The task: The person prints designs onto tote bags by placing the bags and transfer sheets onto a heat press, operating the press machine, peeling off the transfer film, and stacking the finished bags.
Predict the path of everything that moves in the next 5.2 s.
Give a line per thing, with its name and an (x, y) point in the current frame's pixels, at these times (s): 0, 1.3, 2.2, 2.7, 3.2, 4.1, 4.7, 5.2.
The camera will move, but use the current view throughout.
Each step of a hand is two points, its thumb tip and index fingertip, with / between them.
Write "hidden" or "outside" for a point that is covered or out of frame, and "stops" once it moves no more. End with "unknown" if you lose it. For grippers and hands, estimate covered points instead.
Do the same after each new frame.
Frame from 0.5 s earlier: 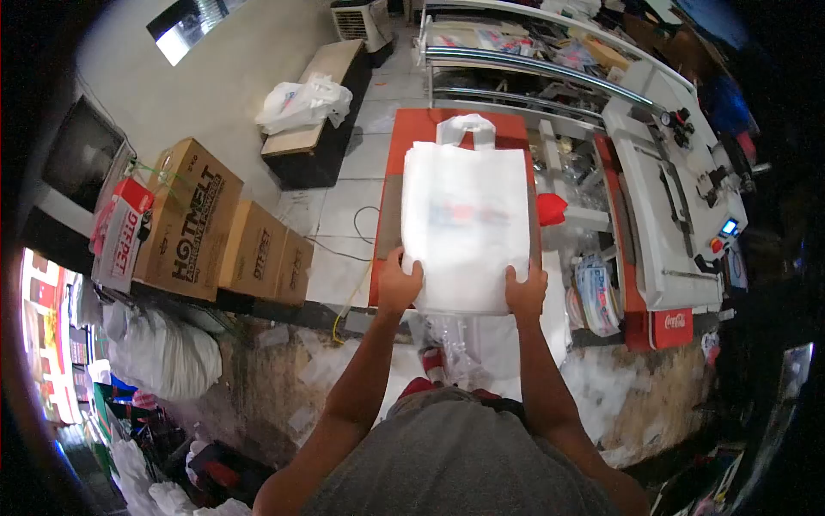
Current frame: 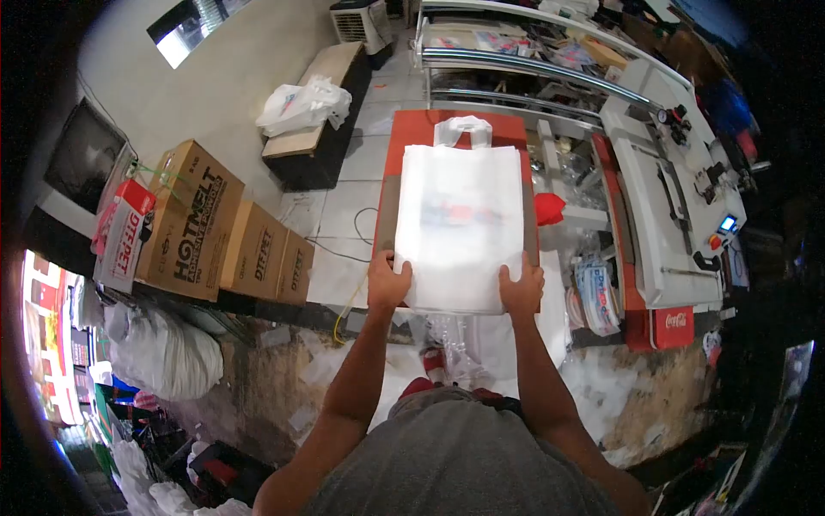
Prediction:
clear DepED logo transfer sheet: (596, 294) (596, 294) (580, 375) (469, 231) (460, 212) stops
left hand: (406, 260)/(392, 252) (341, 342)/(331, 339) (582, 367)/(578, 351) (428, 217)/(420, 205) (421, 209)/(410, 187) (428, 244)/(423, 222) (381, 245)/(372, 226) (340, 377)/(339, 374)
right hand: (503, 267)/(526, 251) (606, 333)/(607, 336) (584, 364)/(581, 359) (529, 212)/(536, 204) (487, 248)/(498, 224) (490, 249)/(498, 225) (535, 248)/(542, 227) (693, 245)/(701, 248)

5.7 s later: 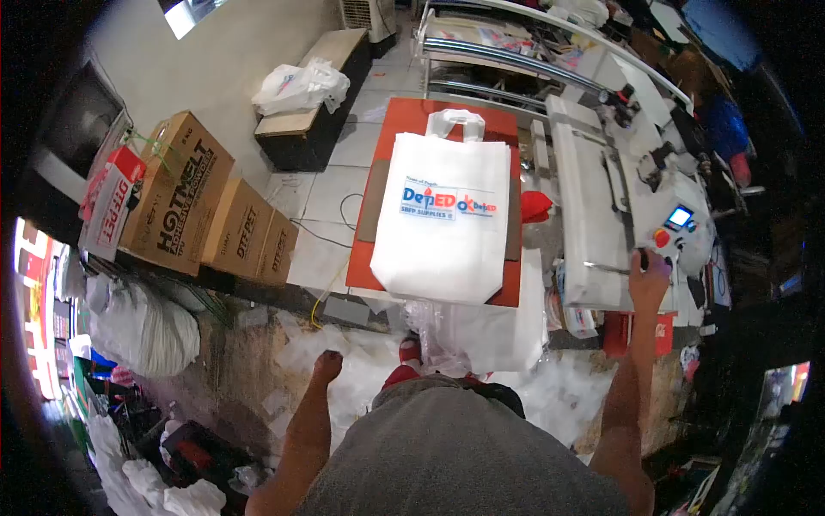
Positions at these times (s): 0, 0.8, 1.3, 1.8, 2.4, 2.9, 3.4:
white sliding heat press head: (608, 200) (458, 185) (429, 167) stops
clear DepED logo transfer film: hidden (642, 241) (642, 241) (642, 241) (642, 241) (624, 240) hidden
left hand: (340, 356)/(338, 356) (432, 458)/(433, 462) (445, 476)/(448, 479) (489, 421)/(484, 422) (670, 267)/(668, 259) (631, 214)/(625, 211) (548, 366)/(544, 369)
right hand: (637, 251)/(643, 250) (506, 245)/(498, 225) (558, 362)/(556, 345) (661, 331)/(659, 329) (670, 263)/(677, 253) stops

